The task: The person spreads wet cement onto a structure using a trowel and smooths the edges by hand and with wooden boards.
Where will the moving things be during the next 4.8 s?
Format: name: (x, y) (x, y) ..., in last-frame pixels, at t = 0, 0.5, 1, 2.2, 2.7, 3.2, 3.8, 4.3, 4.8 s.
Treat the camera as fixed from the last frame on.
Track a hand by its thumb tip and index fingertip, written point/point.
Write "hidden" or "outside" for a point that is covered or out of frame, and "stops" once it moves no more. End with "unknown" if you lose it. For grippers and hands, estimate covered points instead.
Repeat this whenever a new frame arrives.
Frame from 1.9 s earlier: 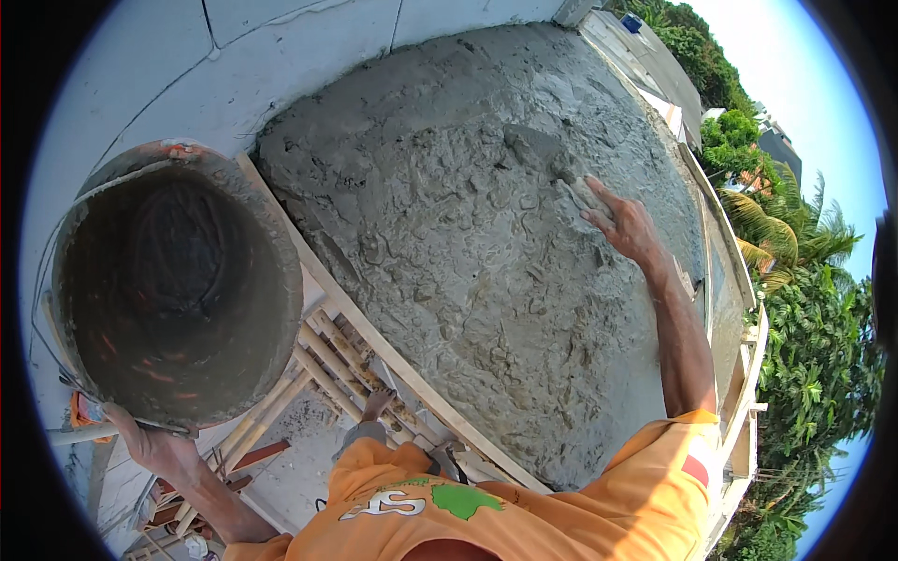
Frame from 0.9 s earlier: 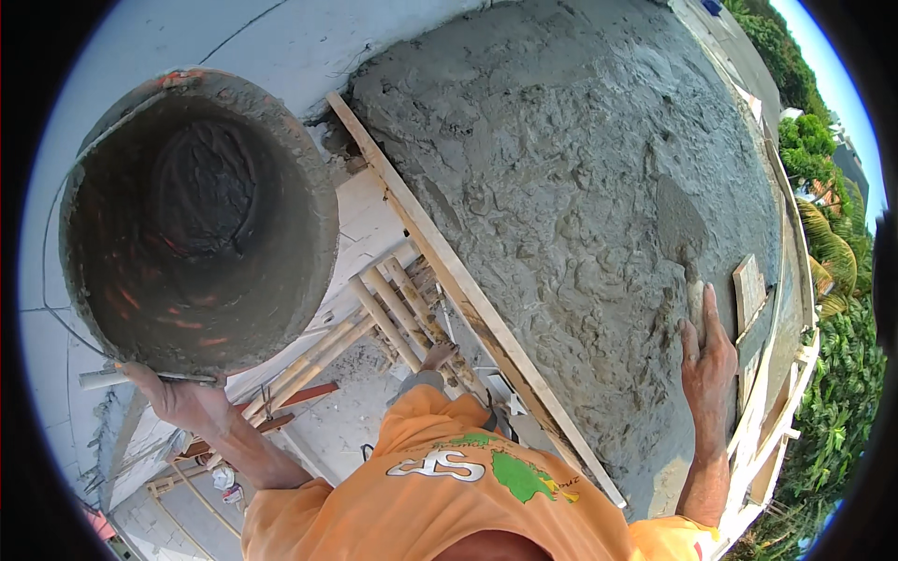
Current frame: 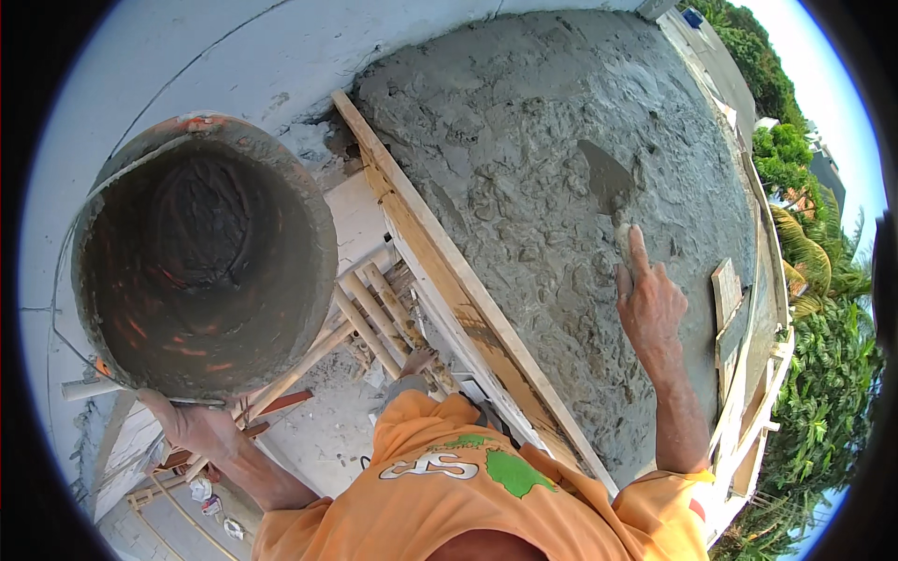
cement-coated bucket: (203, 259) (202, 256) (212, 260) (252, 256) (253, 256) (256, 234) (245, 211) (234, 201) (217, 209)
pointed metal trowel: (616, 205) (503, 170) (455, 152) (462, 160) (429, 104) (539, 234) (508, 215) (528, 204) (535, 223)
left hand: (140, 388)/(136, 351) (141, 388)/(135, 348) (150, 386)/(146, 342) (186, 350)/(188, 310) (185, 348)/(188, 307) (171, 332)/(181, 286) (139, 335)/(153, 277) (129, 333)/(140, 276) (126, 337)/(136, 281)
right hand: (625, 268)/(640, 223) (524, 246)/(530, 190) (487, 225)/(486, 168) (498, 208)/(498, 154) (465, 159)/(461, 111) (573, 291)/(586, 243) (535, 283)/(553, 231) (562, 264)/(568, 217) (555, 279)/(567, 229)

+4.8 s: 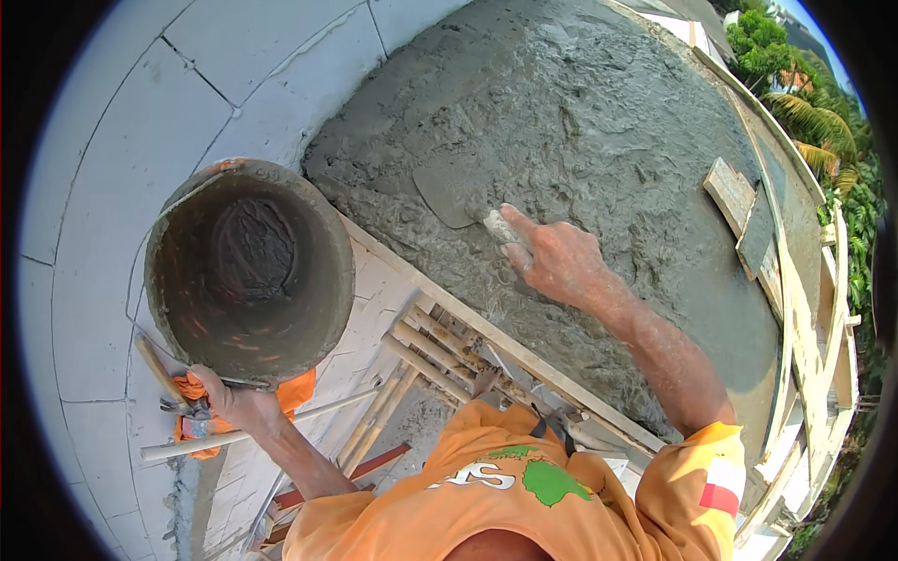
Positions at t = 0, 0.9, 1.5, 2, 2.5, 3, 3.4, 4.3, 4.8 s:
cement-coated bucket: (250, 272) (250, 280) (254, 295) (255, 298) (254, 292) (259, 279) (259, 282) (258, 270) (254, 253)
pointed metal trowel: (474, 206) (420, 156) (366, 160) (583, 115) (638, 167) (676, 179) (554, 135) (635, 316) (531, 309)
left hand: (197, 365)/(201, 329) (205, 385)/(203, 350) (206, 392)/(206, 362) (209, 389)/(209, 359) (205, 375)/(200, 349) (193, 378)/(198, 341) (199, 377)/(199, 346) (192, 363)/(186, 333) (187, 355)/(187, 317)
right hand: (510, 245)/(507, 200) (456, 185)/(449, 154) (405, 170)/(399, 146) (595, 140)/(598, 116) (661, 197)/(666, 171) (685, 212)/(693, 187) (588, 159)/(590, 149) (669, 367)/(678, 331) (572, 369)/(590, 320)

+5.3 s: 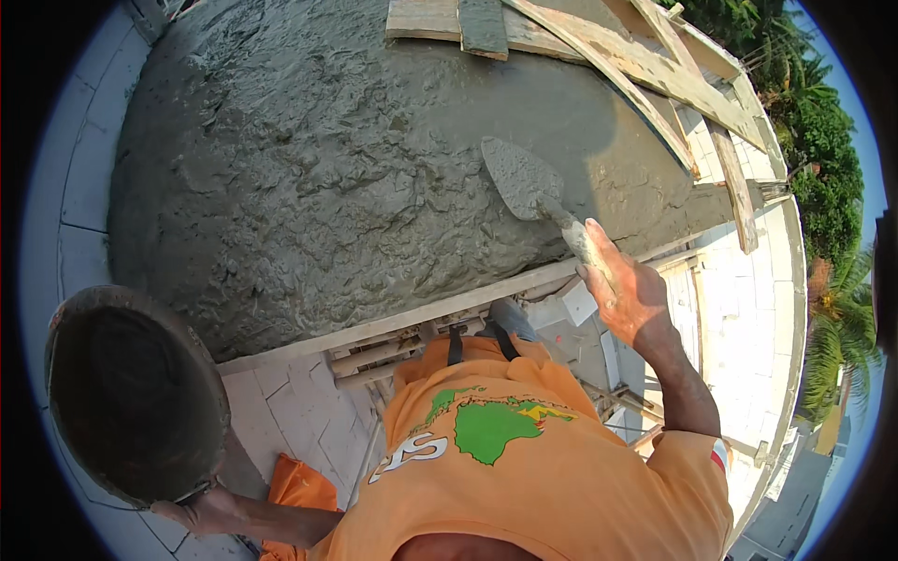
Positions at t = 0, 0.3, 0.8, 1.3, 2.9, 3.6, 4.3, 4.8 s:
cement-coated bucket: (136, 396) (124, 349) (127, 329) (116, 334) (142, 420) (148, 429) (113, 370) (112, 302)
pointed metal trowel: (542, 202) (439, 271) (579, 240) (520, 209) (390, 194) (394, 174) (431, 171) (566, 137)
left hand: (157, 496)/(142, 470) (132, 467)/(117, 438) (122, 444)/(106, 419) (128, 477)/(111, 439) (187, 541)/(165, 515) (192, 520)/(173, 517) (139, 463)/(117, 454) (101, 436)/(92, 414)
right hand: (576, 274)/(582, 219) (496, 332)/(493, 274) (595, 312)/(611, 264) (562, 274)/(568, 220) (460, 225)/(443, 179) (454, 190)/(447, 148) (481, 215)/(475, 164) (599, 209)/(603, 169)

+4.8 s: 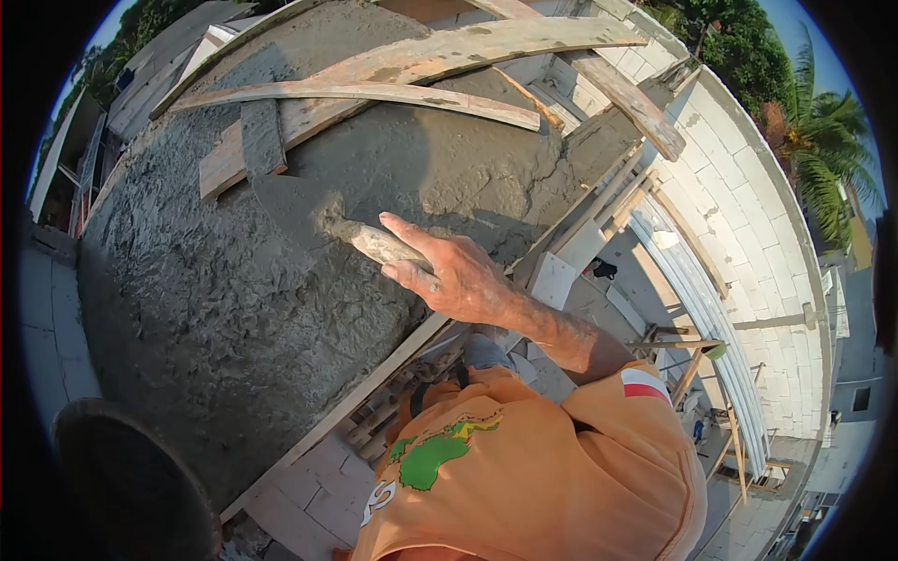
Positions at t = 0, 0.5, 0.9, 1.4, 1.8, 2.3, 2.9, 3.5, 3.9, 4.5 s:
cement-coated bucket: (137, 484) (122, 437) (113, 434) (100, 409) (121, 472) (128, 488) (138, 541) outside outside outside
pointed metal trowel: (331, 223) (613, 193) (467, 169) (300, 261) (221, 254) (95, 417) (154, 521) (152, 470) (181, 492) (177, 506)
left hand: outside/(157, 555) (146, 523)/(131, 509) (140, 534)/(127, 508) (112, 501)/(103, 476) (147, 544)/(132, 526) (143, 525)/(123, 522) unknown
right hand: (397, 268)/(394, 218) (618, 230)/(628, 215) (515, 203)/(517, 172) (358, 277)/(337, 233) (294, 281)/(272, 230) (126, 371)/(93, 404) (162, 497)/(144, 479) (182, 474)/(155, 430) (186, 480)/(182, 464) (198, 488)/(169, 487)

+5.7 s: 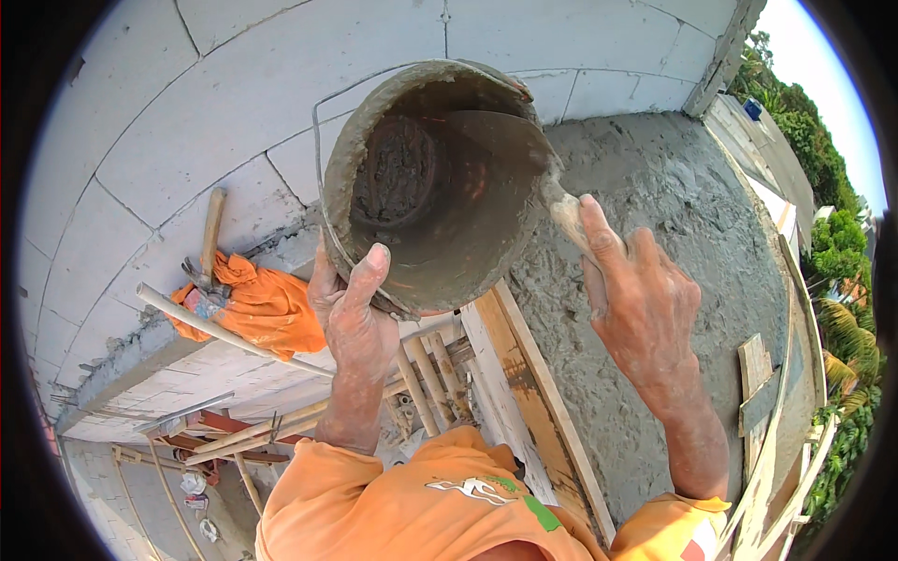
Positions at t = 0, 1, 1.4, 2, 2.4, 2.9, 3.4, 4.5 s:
cement-coated bucket: (435, 188) (743, 180) (804, 397) outside outside (386, 479) stops
pointed metal trowel: (539, 171) (707, 526) outside (378, 540) (355, 467) (378, 459) (396, 508) outside
left hand: (377, 248)/(358, 201) (731, 151)/(726, 95) (826, 374)/(845, 344) outside outside outside unknown
right hand: (608, 267)/(597, 202) (673, 557)/(691, 555) outside (387, 541)/(384, 536) (365, 460)/(361, 454) (383, 453)/(378, 447) (402, 504)/(396, 499) (438, 560)/outside

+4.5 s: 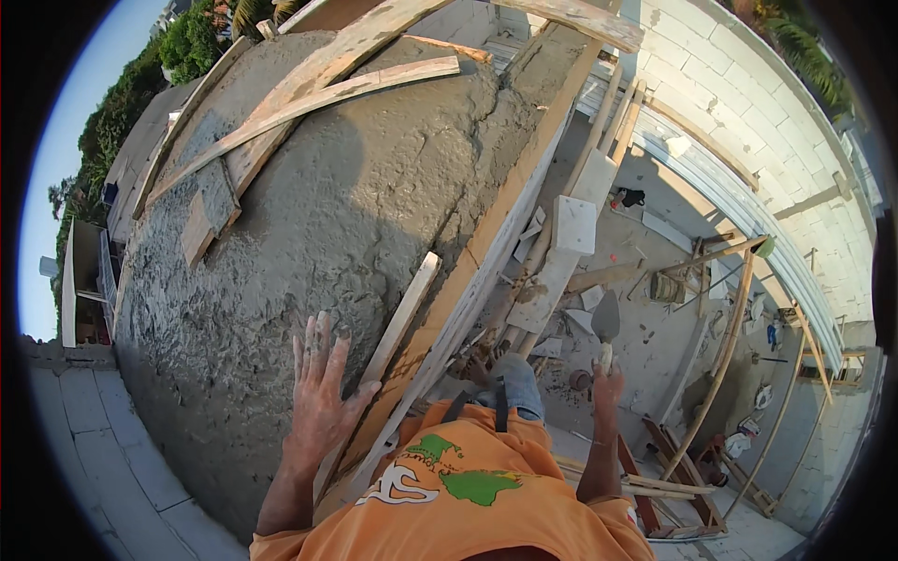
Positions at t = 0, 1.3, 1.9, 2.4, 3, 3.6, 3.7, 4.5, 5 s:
pointed metal trowel: (606, 334) (630, 217) (659, 263) (681, 128) outside outside outside (621, 19) (579, 13)
long narrow wooden strip: (292, 111) (302, 107) outside outside (177, 107) (448, 179) (518, 175) (516, 127) (516, 129)
left hand: (372, 383)/(345, 333) (305, 120)/(322, 78) outside unknown
right hand: (598, 360)/(605, 356) (626, 263)/(633, 246) (651, 279)/(658, 264) (657, 187)/(653, 166) outside/(449, 16) outside/(577, 1) outside/(604, 5) (606, 19)/(587, 16) (566, 36)/(575, 43)

